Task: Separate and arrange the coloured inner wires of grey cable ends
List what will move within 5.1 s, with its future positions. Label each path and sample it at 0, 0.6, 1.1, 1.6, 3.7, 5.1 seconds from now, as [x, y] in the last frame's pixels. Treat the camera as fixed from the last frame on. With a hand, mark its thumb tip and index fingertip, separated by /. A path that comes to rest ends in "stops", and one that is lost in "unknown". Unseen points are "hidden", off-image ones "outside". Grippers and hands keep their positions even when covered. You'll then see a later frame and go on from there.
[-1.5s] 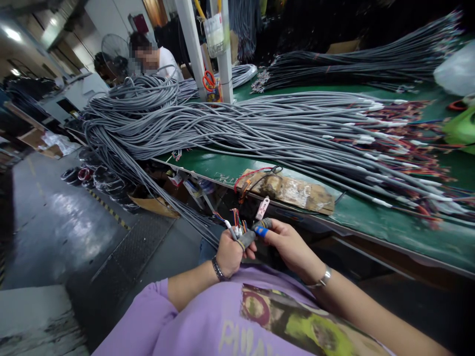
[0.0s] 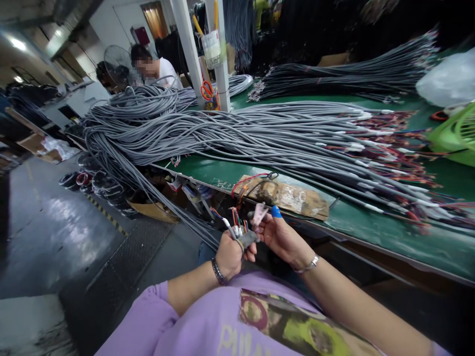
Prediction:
left hand: [256, 231]/[254, 242] [256, 237]/[253, 252] [259, 241]/[254, 255] [253, 234]/[249, 247] [254, 227]/[252, 240] [256, 233]/[256, 231]
right hand: [272, 206]/[256, 218] [256, 240]/[259, 239] [253, 241]/[255, 240] [259, 225]/[257, 231] [266, 207]/[255, 214] [266, 203]/[253, 211]

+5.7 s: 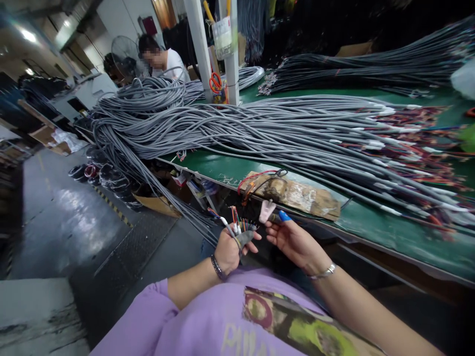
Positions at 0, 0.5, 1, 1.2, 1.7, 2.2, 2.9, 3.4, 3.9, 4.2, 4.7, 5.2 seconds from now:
bunch of grey cables with coloured wire ends: [233, 231] [236, 231] [229, 228] [231, 231] [235, 244] [241, 269] [228, 262] [233, 236] [234, 232] [242, 234] stops
single grey cable with white sleeve: hidden [251, 228] [269, 258] [275, 258] hidden hidden hidden hidden hidden hidden hidden hidden
left hand: [255, 231]/[253, 231] [256, 230]/[252, 232] [241, 222]/[250, 225] [237, 226]/[252, 232] [252, 244]/[253, 253] [263, 282]/[261, 281] [252, 275]/[246, 271] [253, 238]/[249, 251] [255, 232]/[249, 242] [264, 243]/[254, 246] [262, 239]/[253, 249] [260, 235]/[255, 247]
right hand: [277, 212]/[270, 220] [280, 218]/[275, 222] [296, 222]/[292, 226] [305, 228]/[303, 231] [290, 247]/[282, 244] [263, 272]/[266, 272] [239, 268]/[246, 265] [251, 237]/[255, 241] [258, 234]/[259, 236] [251, 234]/[254, 239] [273, 220]/[275, 226] [257, 233]/[260, 237]

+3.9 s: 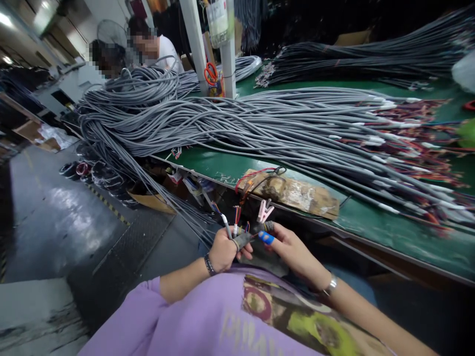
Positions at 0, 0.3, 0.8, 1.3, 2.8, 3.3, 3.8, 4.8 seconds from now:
bunch of grey cables with coloured wire ends: [232, 232] [240, 234] [239, 235] [237, 233] [236, 234] [234, 229] [241, 224] [239, 229]
left hand: [253, 232]/[247, 242] [262, 243]/[252, 245] [260, 239]/[251, 249] [258, 235]/[253, 247] [256, 235]/[250, 247] [256, 235]/[247, 243] [260, 231]/[254, 236] [261, 237]/[252, 243]
right hand: [256, 234]/[258, 235] [249, 235]/[252, 238] [271, 219]/[272, 224] [256, 233]/[258, 236] [255, 235]/[257, 237] [274, 219]/[269, 229] [271, 204]/[261, 219] [268, 205]/[260, 213]

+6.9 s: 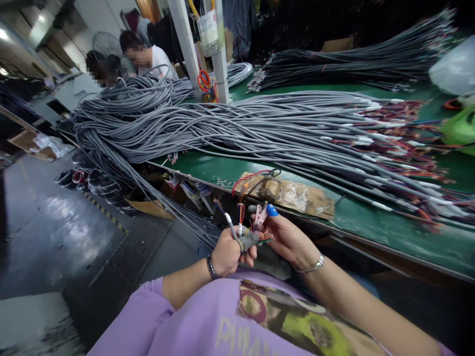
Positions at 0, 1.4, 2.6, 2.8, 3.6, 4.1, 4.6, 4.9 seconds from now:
bunch of grey cables with coloured wire ends: [237, 231] [236, 232] [233, 232] [234, 232] [240, 242] [236, 237] [237, 239] [228, 236]
left hand: [259, 233]/[253, 242] [257, 230]/[252, 239] [252, 229]/[249, 238] [253, 229]/[249, 238] [260, 244]/[253, 256] [256, 237]/[248, 247] [257, 242]/[252, 253] [247, 235]/[245, 245]
right hand: [264, 207]/[256, 214] [271, 206]/[259, 215] [266, 205]/[254, 211] [267, 204]/[257, 212] [257, 241]/[262, 243] [275, 226]/[276, 233] [253, 236]/[260, 244] [249, 231]/[254, 239]

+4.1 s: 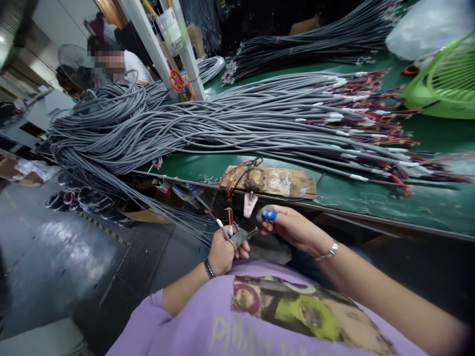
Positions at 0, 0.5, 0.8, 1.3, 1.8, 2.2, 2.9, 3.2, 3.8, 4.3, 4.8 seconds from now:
bunch of grey cables with coloured wire ends: [229, 232] [230, 234] [221, 232] [227, 233] [219, 230] [226, 234] [225, 235] [225, 235] [223, 233] [219, 232] [215, 229]
left hand: [247, 229]/[243, 240] [249, 233]/[247, 245] [238, 228]/[239, 238] [245, 230]/[241, 239] [235, 223]/[236, 232] [245, 231]/[242, 241] [243, 231]/[242, 242] [243, 232]/[242, 242] [239, 228]/[239, 238] [234, 225]/[235, 235] [231, 225]/[232, 234]
right hand: [263, 215]/[265, 221] [244, 228]/[252, 235] [239, 224]/[246, 231] [234, 225]/[240, 231] [237, 222]/[245, 229] [236, 224]/[245, 229] [236, 227]/[241, 230] [235, 226]/[241, 230] [239, 228]/[244, 229] [241, 227]/[245, 231] [250, 217]/[254, 226]

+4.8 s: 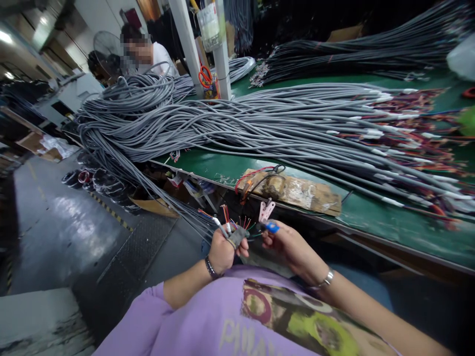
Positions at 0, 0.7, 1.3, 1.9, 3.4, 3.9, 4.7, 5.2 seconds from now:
bunch of grey cables with coloured wire ends: [226, 229] [241, 226] [239, 230] [239, 229] [238, 230] [238, 234] [237, 232] [242, 225]
left hand: [244, 228]/[242, 237] [262, 231]/[257, 235] [260, 236]/[255, 242] [259, 229]/[255, 237] [259, 230]/[255, 239] [259, 235]/[255, 245] [256, 232]/[252, 243] [263, 229]/[260, 233]
right hand: [266, 223]/[267, 232] [272, 199]/[263, 212] [274, 198]/[260, 209] [273, 202]/[259, 209] [272, 202]/[261, 212] [265, 232]/[263, 234] [265, 227]/[265, 232] [277, 202]/[261, 214]

